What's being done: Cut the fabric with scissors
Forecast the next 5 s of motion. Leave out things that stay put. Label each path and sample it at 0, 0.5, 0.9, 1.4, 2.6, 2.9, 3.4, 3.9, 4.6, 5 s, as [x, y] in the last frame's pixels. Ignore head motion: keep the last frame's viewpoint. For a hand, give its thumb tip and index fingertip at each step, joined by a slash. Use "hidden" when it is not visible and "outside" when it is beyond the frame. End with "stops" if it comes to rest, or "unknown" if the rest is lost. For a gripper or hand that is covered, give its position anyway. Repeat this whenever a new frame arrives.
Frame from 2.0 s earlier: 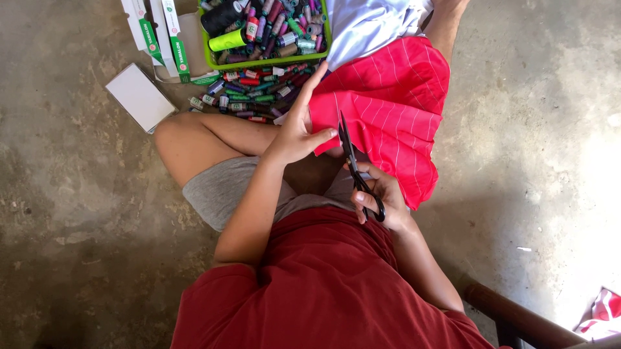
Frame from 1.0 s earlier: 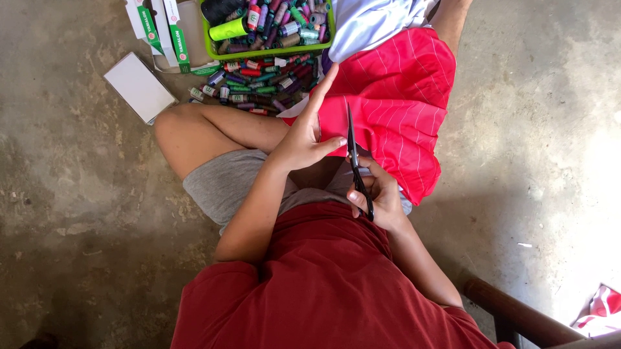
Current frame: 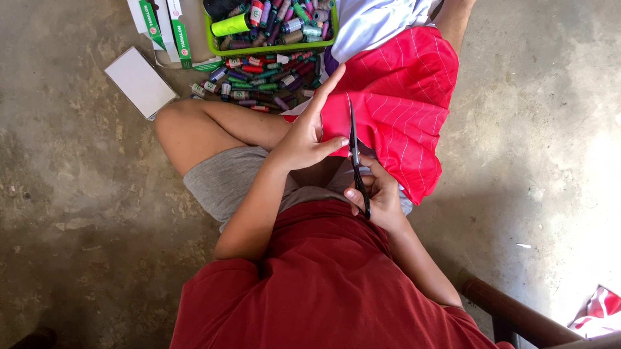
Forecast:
left hand: [350, 136]/[342, 70] [348, 136]/[341, 69] [343, 143]/[342, 71] [349, 143]/[343, 72] [334, 114]/[335, 82] [336, 128]/[335, 81] [337, 137]/[338, 75] [338, 141]/[336, 75] [342, 143]/[334, 76] [340, 154]/[337, 80]

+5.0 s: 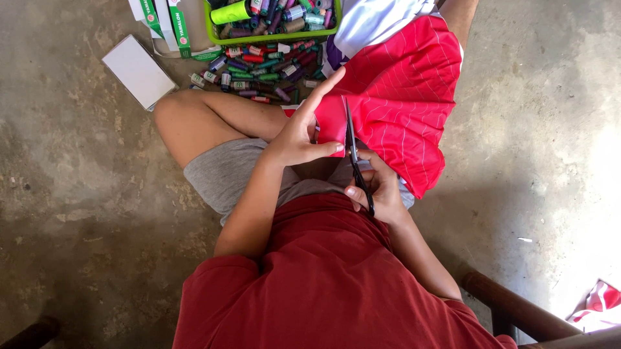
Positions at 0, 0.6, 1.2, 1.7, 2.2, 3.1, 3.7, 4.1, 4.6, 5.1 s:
black scissors: [354, 162] [354, 161] [354, 151] [355, 150] [356, 149] [354, 152] [348, 153] [347, 155] [345, 163] [336, 179]
left hand: [341, 148]/[340, 71] [340, 150]/[341, 72] [289, 91]/[285, 105] [295, 101]/[314, 101] [327, 113]/[329, 130] [327, 99]/[331, 84] [320, 111]/[316, 95] [326, 135]/[307, 99] [300, 124]/[315, 109] [317, 128]/[317, 131]
right hand: [347, 189]/[352, 153] [346, 189]/[351, 153] [349, 171]/[348, 149] [350, 173]/[350, 148] [350, 174]/[352, 149] [347, 178]/[353, 148] [340, 181]/[348, 151] [339, 182]/[346, 152] [341, 191]/[343, 158] [336, 205]/[333, 171]

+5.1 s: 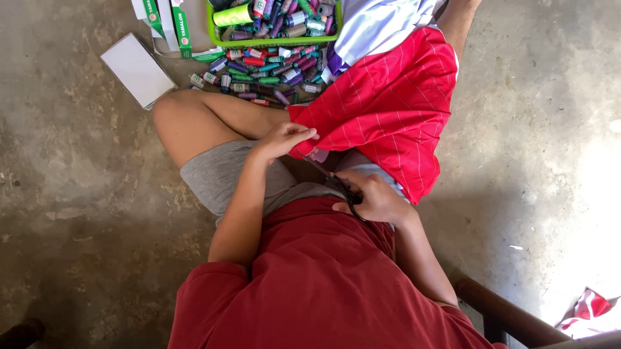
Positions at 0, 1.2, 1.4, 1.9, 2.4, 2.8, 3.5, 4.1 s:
black scissors: [336, 182] [360, 163] [360, 163] [357, 162] stops
left hand: [318, 131]/[317, 135] [336, 95]/[327, 65] [348, 91]/[339, 57] [337, 96]/[337, 66] [339, 112]/[333, 66] [338, 123]/[334, 69] [343, 132]/[338, 67] [343, 135]/[339, 71]
right hand: [334, 207]/[333, 174] [358, 198]/[358, 157] [358, 195]/[359, 159] [355, 193]/[354, 160] [361, 198]/[353, 165] [353, 196]/[350, 160] [348, 193]/[351, 156] [343, 191]/[349, 156]

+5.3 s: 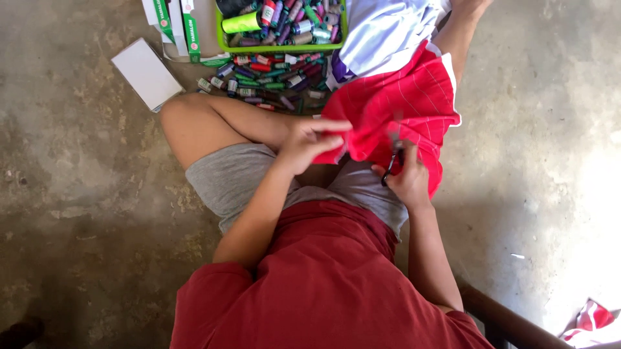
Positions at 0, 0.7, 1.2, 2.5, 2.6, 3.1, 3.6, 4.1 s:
black scissors: [396, 155] [574, 103] [435, 165] [372, 167] [371, 169] stops
red pinstriped fabric: [398, 109] [442, 85] [369, 101] [397, 101] [398, 101] [397, 106] stops
left hand: [345, 141]/[348, 122] [343, 58]/[354, 38] [325, 165]/[331, 157] [350, 100]/[358, 63] [351, 105]/[358, 66] [353, 136]/[359, 77] [358, 149]/[366, 81] [356, 150]/[362, 83]
right hand: [375, 168]/[401, 145] [520, 99]/[605, 83] [440, 193]/[437, 166] [371, 201]/[362, 160] [371, 202]/[359, 164] [364, 204]/[355, 165] stops

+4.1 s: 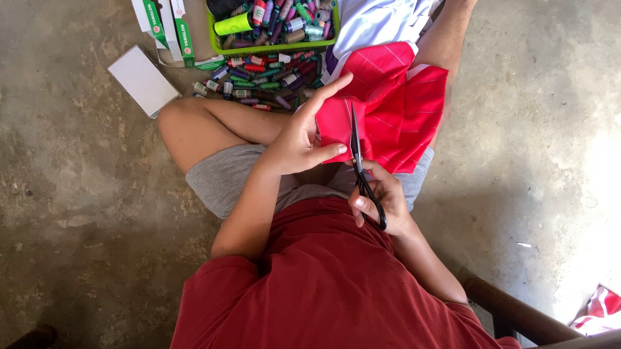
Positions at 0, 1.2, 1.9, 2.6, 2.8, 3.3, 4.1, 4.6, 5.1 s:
black scissors: [359, 166] [356, 173] [358, 176] [354, 177] [354, 176] [353, 176] [351, 175] [370, 169] [357, 139]
red pinstriped fabric: [384, 105] [380, 115] [379, 117] [377, 117] [377, 117] [377, 117] [377, 118] [375, 114] [361, 114]
left hand: [347, 147]/[348, 79] [343, 157]/[344, 88] [337, 158]/[332, 85] [334, 162]/[332, 90] [334, 162]/[334, 92] [333, 162]/[333, 92] [331, 151]/[330, 90] [311, 110]/[308, 79] [281, 154]/[280, 152]
right hand: [355, 200]/[351, 162] [347, 208]/[351, 166] [352, 211]/[348, 168] [350, 213]/[348, 171] [349, 212]/[348, 171] [346, 210]/[347, 168] [343, 210]/[344, 170] [356, 201]/[358, 166] [364, 157]/[361, 140]

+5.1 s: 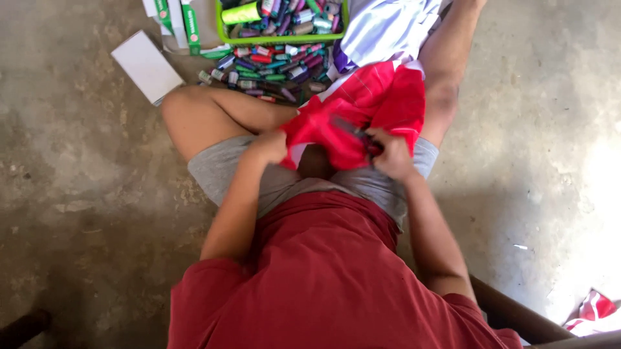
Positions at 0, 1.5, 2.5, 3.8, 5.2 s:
black scissors: [361, 138] [428, 129] [367, 168] stops
red pinstriped fabric: [367, 112] [390, 99] [397, 91] [403, 103] [401, 104]
left hand: [285, 150]/[284, 147] [335, 138]/[341, 126] [355, 114]/[358, 79] [358, 139]/[361, 94] [355, 138]/[357, 90]
right hand: [367, 156]/[366, 138] [401, 143]/[422, 130] [365, 200]/[359, 166] [365, 198]/[359, 163] [359, 198]/[357, 161]

